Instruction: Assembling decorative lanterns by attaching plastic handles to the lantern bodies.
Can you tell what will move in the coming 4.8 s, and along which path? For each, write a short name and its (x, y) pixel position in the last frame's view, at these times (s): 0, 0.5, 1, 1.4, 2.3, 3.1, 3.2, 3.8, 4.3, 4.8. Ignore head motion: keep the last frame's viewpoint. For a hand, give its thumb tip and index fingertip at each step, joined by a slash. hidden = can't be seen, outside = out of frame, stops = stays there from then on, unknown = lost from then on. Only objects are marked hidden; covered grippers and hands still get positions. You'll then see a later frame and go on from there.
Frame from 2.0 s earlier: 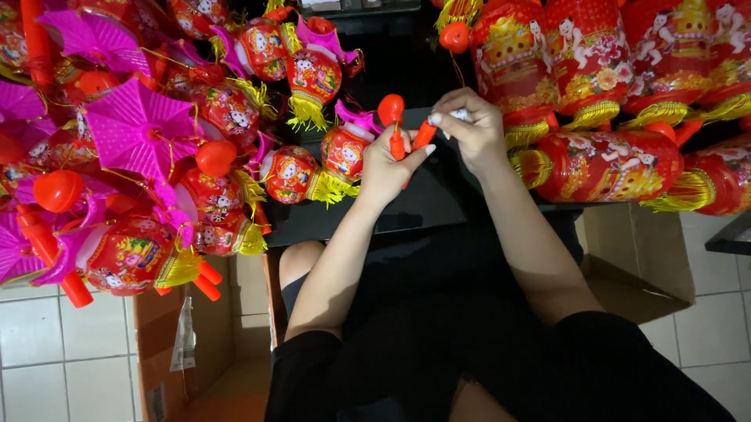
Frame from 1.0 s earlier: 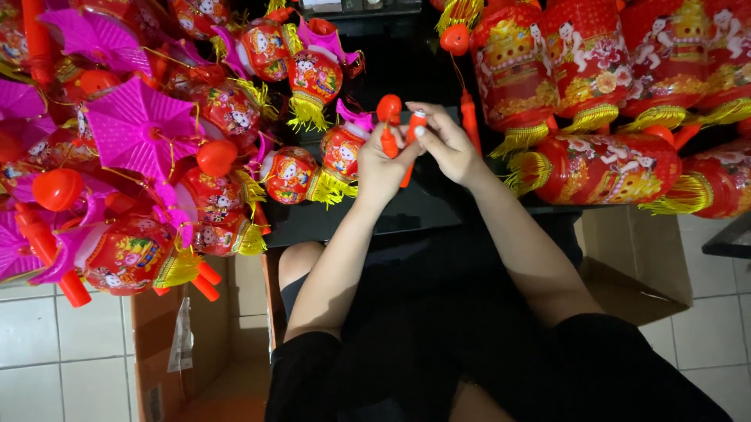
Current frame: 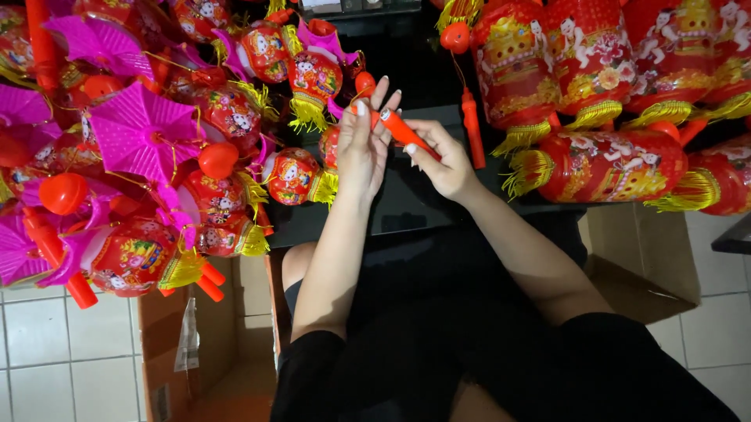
red plastic lantern handle: (410, 137) (407, 137) (414, 138) (413, 136) (417, 141) (422, 144) (425, 148) (425, 147) (428, 148) (428, 157)
left hand: (360, 103)/(368, 102) (377, 109)/(375, 104) (394, 118)/(384, 102) (403, 119)/(392, 100) (404, 128)/(393, 105) (407, 126)/(399, 103) (406, 125)/(399, 102) (409, 125)/(399, 105) (409, 129)/(403, 107) (413, 133)/(403, 109)
right hand: (410, 148)/(405, 124) (408, 146)/(405, 125) (409, 146)/(411, 130) (418, 145)/(416, 132) (414, 161)/(418, 137) (423, 144)/(414, 139) (427, 139)/(411, 144) (427, 136)/(410, 146) (433, 129)/(417, 144) (425, 137)/(413, 157)

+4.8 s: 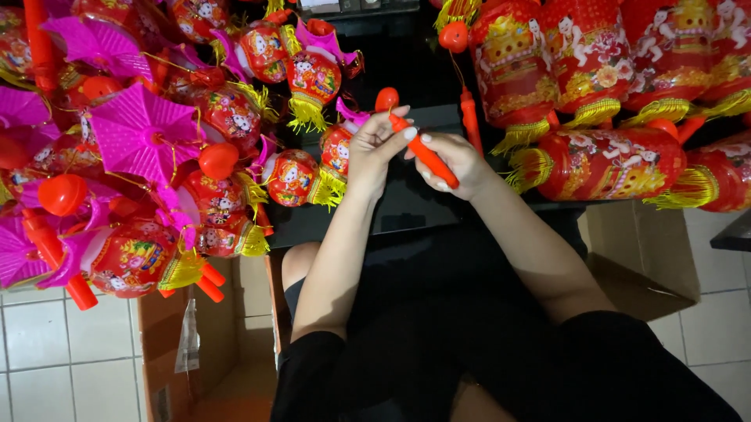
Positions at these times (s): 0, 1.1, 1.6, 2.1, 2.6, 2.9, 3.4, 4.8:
small round red lantern with magenta roof and yellow tassel: (337, 148) (337, 148) (375, 152) (414, 136) (425, 135) (428, 133) (420, 127) (422, 150)
red plastic lantern handle: (427, 156) (432, 155) (447, 143) (470, 136) (468, 139) (468, 140) (467, 133) (469, 148)
left hand: (413, 132)/(402, 108) (423, 141)/(414, 108) (385, 127)/(386, 111) (418, 180)/(396, 105) (432, 174)/(404, 106) (439, 171)/(405, 100) (435, 160)/(401, 120) (405, 162)/(409, 122)
right hand: (425, 136)/(412, 155) (432, 131)/(422, 166) (450, 124)/(438, 154) (481, 121)/(456, 149) (476, 122)/(453, 149) (474, 122)/(453, 146) stops

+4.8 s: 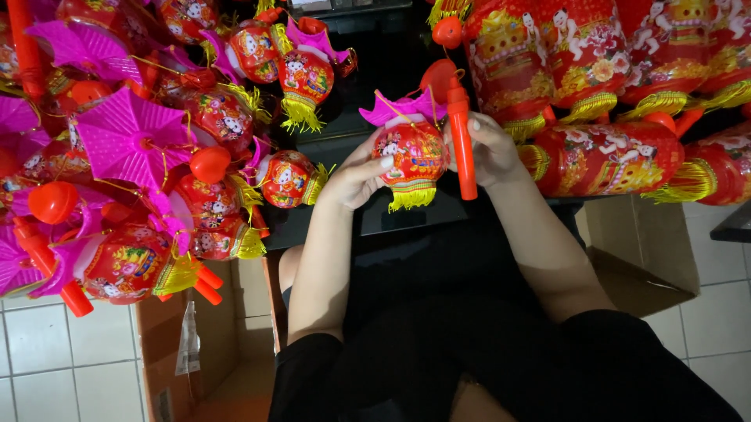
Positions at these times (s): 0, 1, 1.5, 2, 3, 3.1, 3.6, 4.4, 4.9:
small round red lantern with magenta roof and yellow tassel: (410, 150) (409, 161) (412, 162) (417, 154) (403, 126) (401, 126) (412, 135) (414, 143) (417, 156)
red plastic lantern handle: (462, 145) (457, 141) (461, 145) (467, 152) (454, 137) (452, 138) (460, 144) (464, 148) (469, 119)
left hand: (397, 160)/(401, 119) (408, 178)/(383, 150) (390, 162)/(387, 135) (424, 179)/(414, 127) (363, 119)/(418, 130) (364, 119)/(416, 127) (391, 138)/(415, 130) (408, 166)/(414, 131) (421, 199)/(417, 141)
right hand: (466, 122)/(443, 139) (456, 190)/(455, 177) (460, 190)/(461, 176) (467, 137)/(462, 131) (465, 114)/(439, 128) (466, 113)/(439, 126) (475, 107)/(444, 124) (474, 114)/(449, 134) (461, 135)/(458, 124)

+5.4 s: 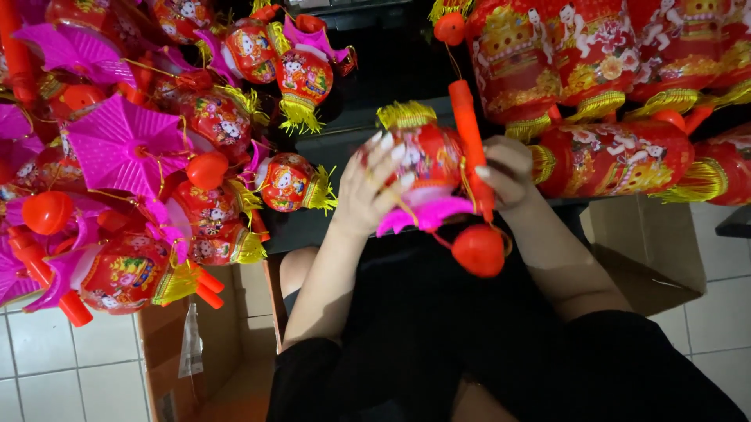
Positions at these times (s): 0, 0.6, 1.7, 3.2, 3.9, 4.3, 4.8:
small round red lantern with magenta roof and yellow tassel: (421, 162) (417, 160) (372, 145) (344, 112) stops
red plastic lantern handle: (472, 143) (462, 135) (439, 145) (424, 136) stops
left hand: (412, 183)/(411, 160) (437, 184)/(405, 144) (402, 143)/(381, 133) (393, 126)/(399, 114) (380, 121)/(389, 118) stops
right hand: (462, 200)/(475, 169) (453, 132)/(458, 114) (431, 139)/(420, 132) (431, 144)/(428, 140) (443, 137)/(449, 148) (435, 142)/(447, 125) (430, 143)/(444, 134)

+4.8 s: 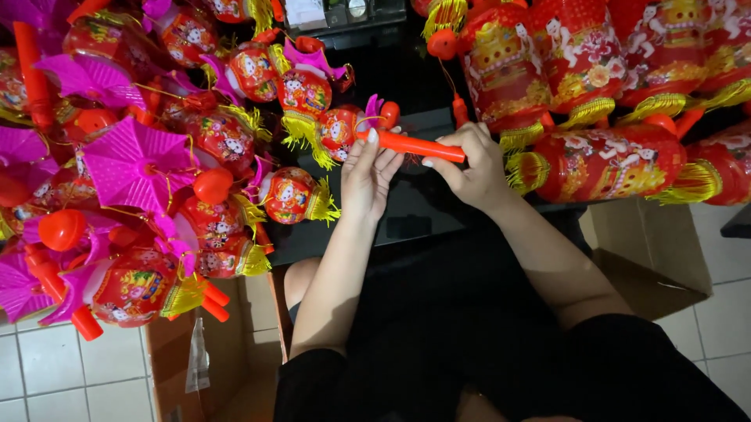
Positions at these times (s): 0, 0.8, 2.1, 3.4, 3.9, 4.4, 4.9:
red plastic lantern handle: (418, 147) (415, 152) (409, 165) (453, 136) (411, 160) (412, 152) (408, 146)
left hand: (374, 134)/(382, 132) (369, 132)/(377, 131) (356, 129)/(379, 131) (382, 136)/(404, 140) (384, 142)/(399, 142) (374, 134)/(387, 131) (382, 133)/(394, 134)
right hand: (426, 156)/(439, 147) (421, 167)/(439, 155) (422, 179)/(426, 166) (436, 157)/(444, 136) (401, 173)/(406, 134) (400, 163)/(402, 135) (415, 160)/(412, 132)

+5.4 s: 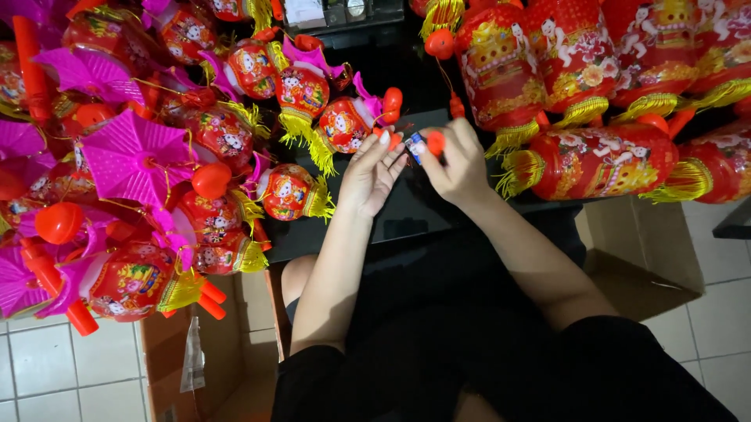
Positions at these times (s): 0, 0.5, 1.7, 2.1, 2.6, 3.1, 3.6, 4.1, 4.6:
red plastic lantern handle: (435, 143) (406, 159) (407, 158) (408, 157) (412, 155) (409, 153) (411, 153) (407, 152) (404, 150)
left hand: (387, 139)/(390, 130) (369, 130)/(379, 131) (366, 131)/(375, 130) (368, 133)/(372, 129) (377, 134)/(376, 128) (380, 135)/(373, 121) (382, 136)/(375, 121) (384, 135)/(376, 119) (390, 137)/(379, 120)
right hand: (420, 146)/(422, 134) (411, 166)/(410, 168) (414, 164)/(413, 156) (412, 166)/(417, 152) (414, 161)/(422, 154) (408, 171)/(419, 153) (407, 167)/(421, 150) (418, 156)/(414, 156) (414, 161)/(417, 152)

